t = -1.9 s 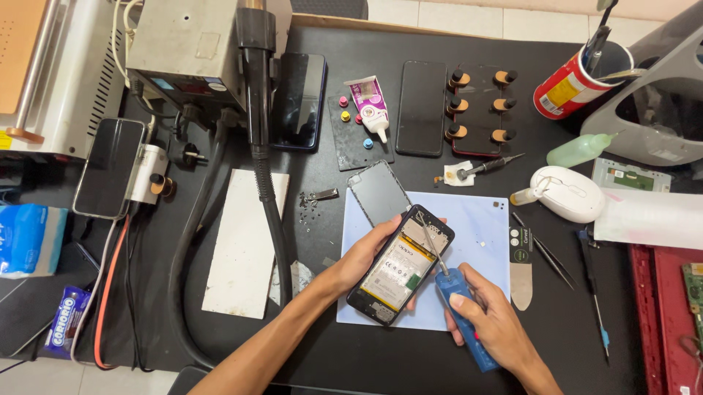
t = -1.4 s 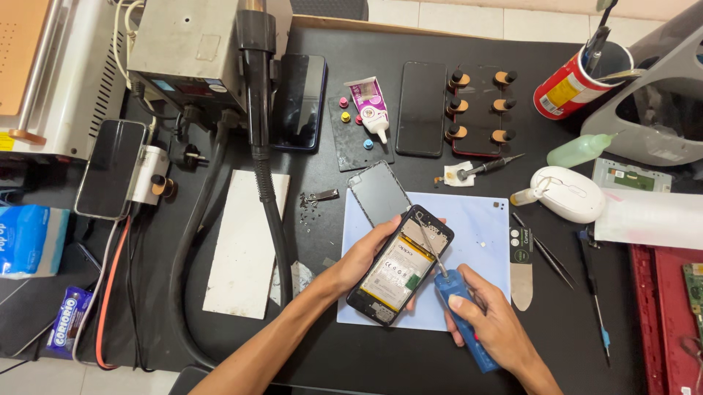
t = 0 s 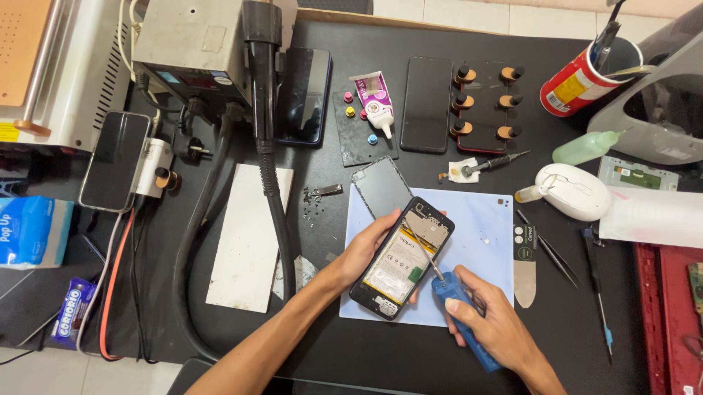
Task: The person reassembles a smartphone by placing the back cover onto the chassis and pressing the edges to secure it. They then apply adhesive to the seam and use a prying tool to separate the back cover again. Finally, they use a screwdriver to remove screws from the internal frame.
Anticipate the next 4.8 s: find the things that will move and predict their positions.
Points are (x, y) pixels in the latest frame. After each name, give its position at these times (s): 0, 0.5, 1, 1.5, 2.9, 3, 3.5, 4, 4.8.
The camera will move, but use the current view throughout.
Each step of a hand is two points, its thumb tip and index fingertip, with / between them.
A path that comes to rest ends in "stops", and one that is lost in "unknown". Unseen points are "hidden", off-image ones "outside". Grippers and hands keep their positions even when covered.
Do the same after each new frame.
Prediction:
opened black smartphone with exposed battery: (402, 259) (401, 258) (400, 256) (401, 255) (401, 252) (402, 252) (402, 252) (404, 255) (418, 289)
left hand: (395, 211)/(436, 222) (394, 211)/(436, 216) (391, 209)/(436, 216) (393, 210)/(436, 215) (391, 205)/(435, 218) (389, 207)/(432, 212) (389, 207)/(433, 217) (392, 209)/(436, 215) (427, 284)/(446, 255)
right hand: (447, 300)/(440, 292) (446, 300)/(438, 289) (444, 304)/(440, 296) (444, 303)/(437, 291) (441, 315)/(434, 299) (440, 317)/(434, 303) (443, 312)/(433, 287) (442, 311)/(434, 295) (484, 318)/(440, 296)

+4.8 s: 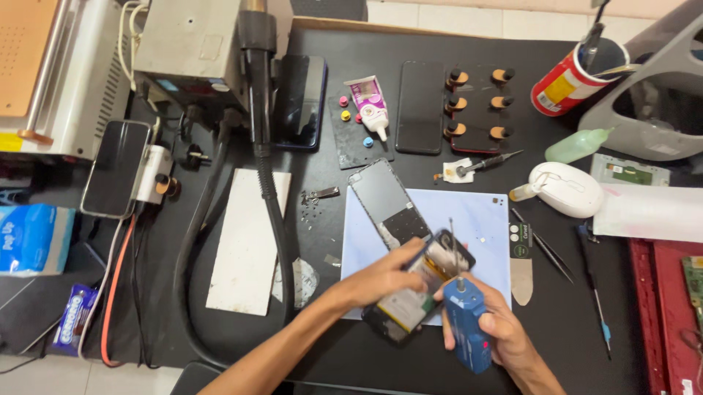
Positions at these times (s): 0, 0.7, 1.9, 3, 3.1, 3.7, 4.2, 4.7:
opened black smartphone with exposed battery: (417, 289) (430, 334) stops
blue rotary tool with thin metal shaft: (467, 321) (471, 329) (481, 346) (481, 322) (482, 320) (482, 329) (527, 367) outside
left hand: (427, 283)/(445, 254) (423, 264)/(421, 259) (341, 304)/(336, 284) (312, 208)/(326, 197) (313, 205)/(326, 194) (329, 207)/(336, 201) (422, 224)/(429, 216) (561, 229)/(575, 225)
right hand: (483, 316)/(440, 295) (484, 321)/(439, 312) (492, 350)/(457, 311) (499, 310)/(455, 300) (500, 308)/(457, 298) (500, 317)/(452, 310) (561, 360)/(493, 347) outside/(492, 389)

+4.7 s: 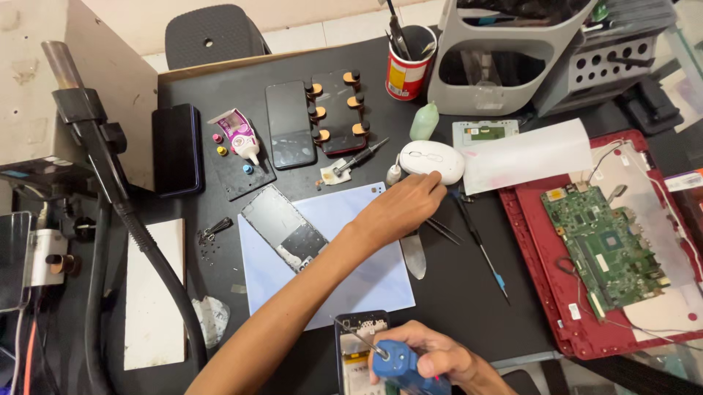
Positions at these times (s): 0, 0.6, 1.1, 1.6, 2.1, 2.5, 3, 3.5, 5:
opened black smartphone with exposed battery: (360, 364) (360, 364) (314, 272) (225, 252) (248, 257) (248, 257) (248, 255) (245, 255) (218, 242)
blue rotary tool with thin metal shaft: (406, 371) (412, 348) (373, 270) (339, 285) (339, 286) (337, 290) (336, 291) (336, 293) (324, 305)
left hand: (423, 203)/(431, 197) (426, 206)/(421, 201) (281, 221)/(335, 226) (223, 212)/(282, 213) (243, 219)/(297, 224) (245, 219)/(297, 221) (245, 220)/(294, 220) (243, 219)/(292, 220) (208, 220)/(264, 207)
right hand: (428, 368)/(380, 373) (432, 339)/(387, 348) (376, 256)/(348, 252) (320, 301)/(334, 261) (320, 300)/(337, 261) (318, 305)/(334, 266) (320, 308)/(331, 263) (321, 312)/(330, 268) (308, 322)/(318, 283)

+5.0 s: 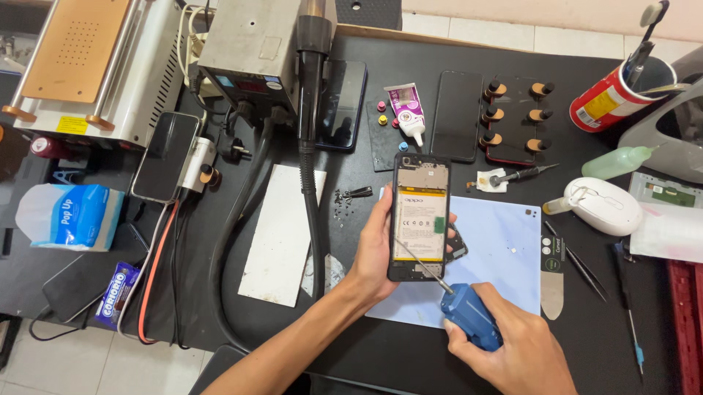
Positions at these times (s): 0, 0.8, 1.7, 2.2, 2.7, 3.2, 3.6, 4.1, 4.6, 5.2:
opened black smartphone with exposed battery: (420, 217) (417, 213) (416, 212) (416, 213) (415, 213) (414, 213) (417, 213) (414, 213) (408, 208) (418, 213)
left hand: (386, 187)/(441, 194) (383, 183)/(439, 188) (382, 185)/(436, 188) (383, 186)/(437, 189) (382, 186)/(434, 185) (380, 185)/(433, 184) (383, 186)/(436, 187) (380, 185)/(433, 185) (375, 182)/(427, 182) (385, 183)/(441, 189)

